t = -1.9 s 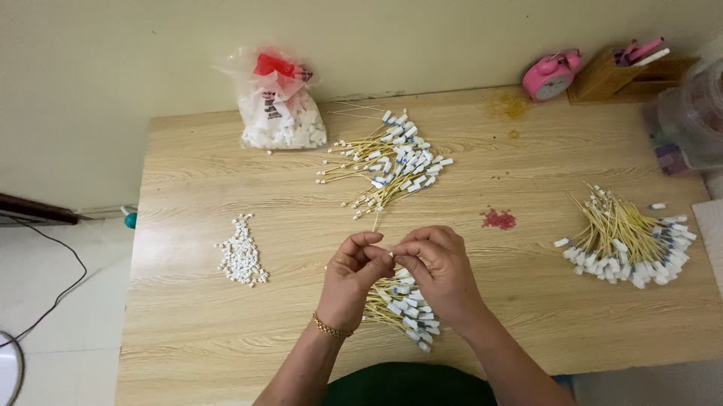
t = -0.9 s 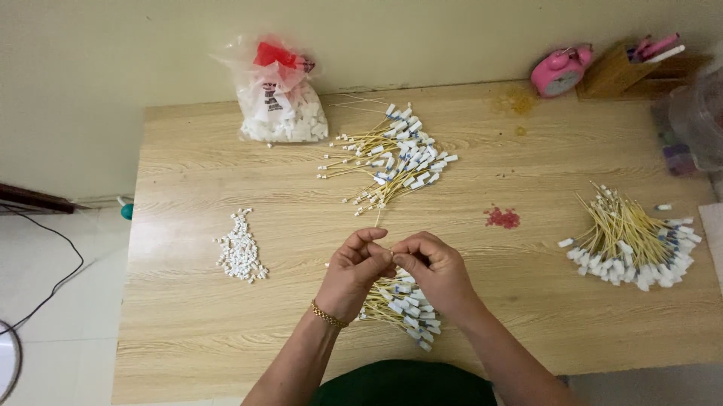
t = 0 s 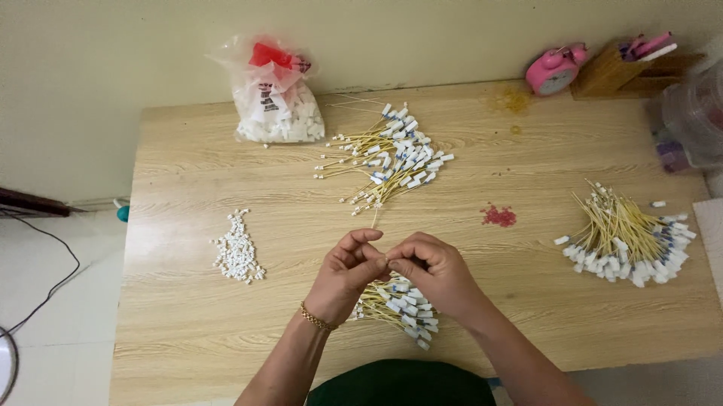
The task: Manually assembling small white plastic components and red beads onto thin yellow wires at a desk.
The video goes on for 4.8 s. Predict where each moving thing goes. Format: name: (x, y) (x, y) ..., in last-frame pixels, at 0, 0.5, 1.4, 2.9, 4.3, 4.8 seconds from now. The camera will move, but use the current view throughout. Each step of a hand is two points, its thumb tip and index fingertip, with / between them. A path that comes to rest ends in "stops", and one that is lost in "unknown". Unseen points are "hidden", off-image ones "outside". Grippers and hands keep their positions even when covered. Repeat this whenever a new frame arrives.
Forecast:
yellow wire with white connector: (407, 262) (405, 265) (388, 262) hidden hidden hidden
yellow wire with white connector: (377, 208) (377, 208) (380, 209) (426, 233) (402, 256) (412, 268)
left hand: (380, 261)/(380, 236) (382, 266)/(382, 242) (372, 238)/(363, 234) (377, 245)/(380, 236) (377, 259)/(378, 240) (328, 213)/(324, 207)
right hand: (394, 263)/(393, 259) (392, 264)/(388, 262) (478, 222)/(482, 218) (399, 253)/(397, 242) (388, 257)/(384, 254) (389, 275)/(387, 269)

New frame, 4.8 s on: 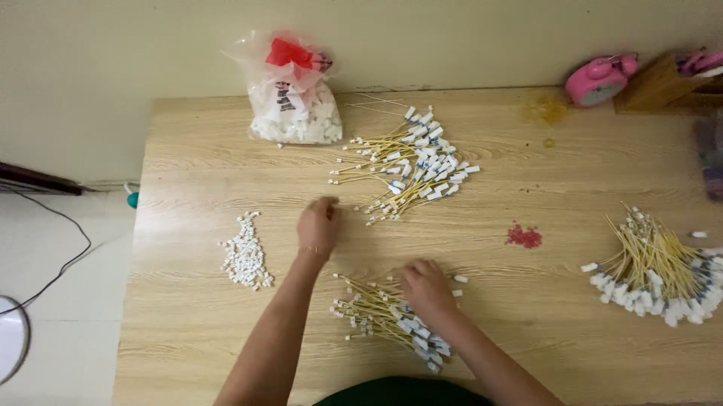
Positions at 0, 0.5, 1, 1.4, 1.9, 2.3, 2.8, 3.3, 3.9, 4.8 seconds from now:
yellow wire with white connector: (361, 177) (371, 172) (368, 213) (399, 247) (432, 272) (440, 278) (450, 278) (455, 295) (448, 293) (429, 289)
left hand: (341, 211)/(337, 204) (338, 182)/(335, 180) (333, 236)/(331, 230) (374, 249)/(373, 243) (397, 259)/(398, 254) (402, 258)/(406, 253) (403, 265)/(402, 248) (416, 277)/(416, 254) (415, 279)/(418, 258) (366, 248)/(362, 239)
right hand: (403, 281)/(401, 274) (510, 218)/(512, 212) (514, 218)/(517, 220) (493, 216)/(499, 218) (452, 259)/(452, 263) (448, 270)/(442, 264) (430, 284)/(426, 276) (429, 289)/(434, 281) (426, 287)/(424, 280) (394, 283)/(391, 278)

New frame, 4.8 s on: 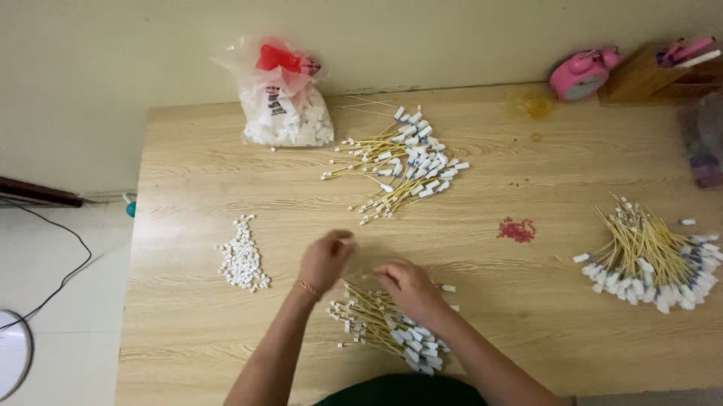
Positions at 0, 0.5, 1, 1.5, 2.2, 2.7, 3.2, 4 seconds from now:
yellow wire with white connector: (359, 173) (352, 169) (344, 199) (365, 214) (420, 252) (417, 259) (421, 260) (423, 264)
left hand: (353, 246)/(348, 238) (321, 177)/(319, 174) (325, 225)/(319, 222) (350, 229)/(350, 223) (384, 253)/(381, 233) (388, 261)/(384, 240) stops
right hand: (380, 279)/(377, 274) (525, 204)/(527, 195) (517, 180)/(520, 181) (472, 206)/(472, 207) (405, 258)/(406, 250) (400, 268)/(400, 261) (401, 268)/(403, 261) (409, 266)/(402, 261)

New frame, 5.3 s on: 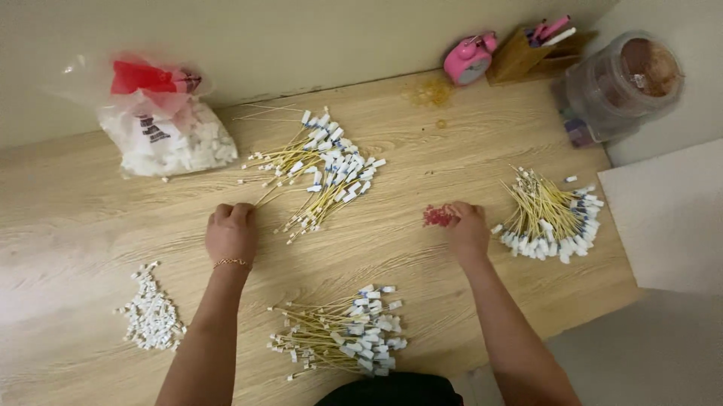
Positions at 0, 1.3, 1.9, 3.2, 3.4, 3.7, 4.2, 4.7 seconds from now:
pile of small red beads: (441, 215) (402, 210) stops
yellow wire with white connector: (273, 187) (242, 230) (270, 240) (339, 281) (339, 285) (343, 286) (344, 286) (349, 285)
left hand: (251, 211)/(251, 209) (222, 239)/(217, 239) (251, 263)/(249, 259) (308, 296)/(301, 273) (309, 297)/(302, 274) (310, 298)/(306, 276) (307, 300)/(303, 272) (305, 303)/(304, 281)
right hand: (452, 218)/(452, 205) (335, 215)/(340, 210) (328, 228)/(334, 228) (320, 298)/(315, 291) (320, 303)/(314, 295) (319, 304)/(322, 295) (326, 299)/(321, 295) (320, 302)/(315, 297)

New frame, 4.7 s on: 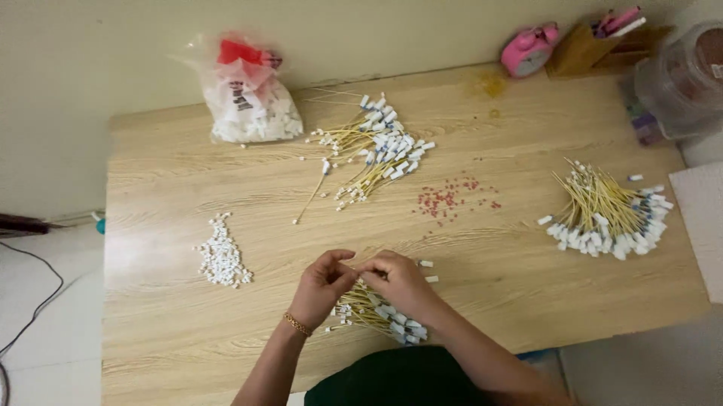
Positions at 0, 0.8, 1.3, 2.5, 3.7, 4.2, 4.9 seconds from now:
yellow wire with white connector: (312, 195) (315, 199) (295, 229) (398, 257) (378, 261) (383, 253) (383, 253)
yellow wire with white connector: hidden hidden hidden hidden hidden (342, 196) (323, 197)
left hand: (352, 274)/(352, 255) (298, 227)/(292, 226) (290, 227)/(289, 224) (370, 259)/(369, 237) (355, 264)/(356, 248) (327, 207)/(321, 197) (304, 215)/(298, 208)
right hand: (365, 275)/(362, 270) (425, 246)/(429, 243) (405, 245)/(406, 244) (378, 265)/(378, 256) (363, 267)/(361, 263) (445, 244)/(447, 236) (417, 219)/(422, 217)

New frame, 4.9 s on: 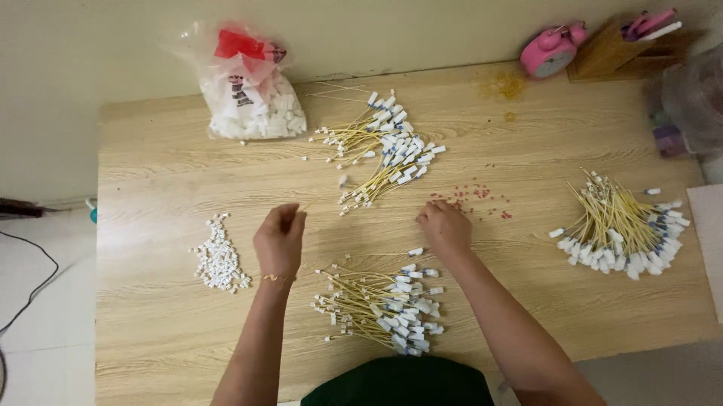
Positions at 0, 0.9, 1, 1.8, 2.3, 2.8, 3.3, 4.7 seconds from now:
yellow wire with white connector: (322, 196) (422, 238) (422, 243) (399, 262) (389, 267) (385, 258) stops
yellow wire with white connector: hidden hidden hidden hidden hidden hidden (381, 187) (383, 214)
left hand: (302, 214)/(295, 207) (363, 256)/(360, 236) (365, 258)/(362, 238) (370, 262)/(368, 242) (357, 269)/(357, 245) (342, 256)/(338, 248) (379, 205)/(372, 199) (343, 230)/(345, 221)
right hand: (420, 218)/(426, 216) (387, 265)/(387, 256) (385, 266)/(387, 258) (380, 270)/(385, 264) (372, 270)/(371, 267) (417, 253)/(418, 244) (443, 247)/(450, 243) (407, 258)/(402, 250)

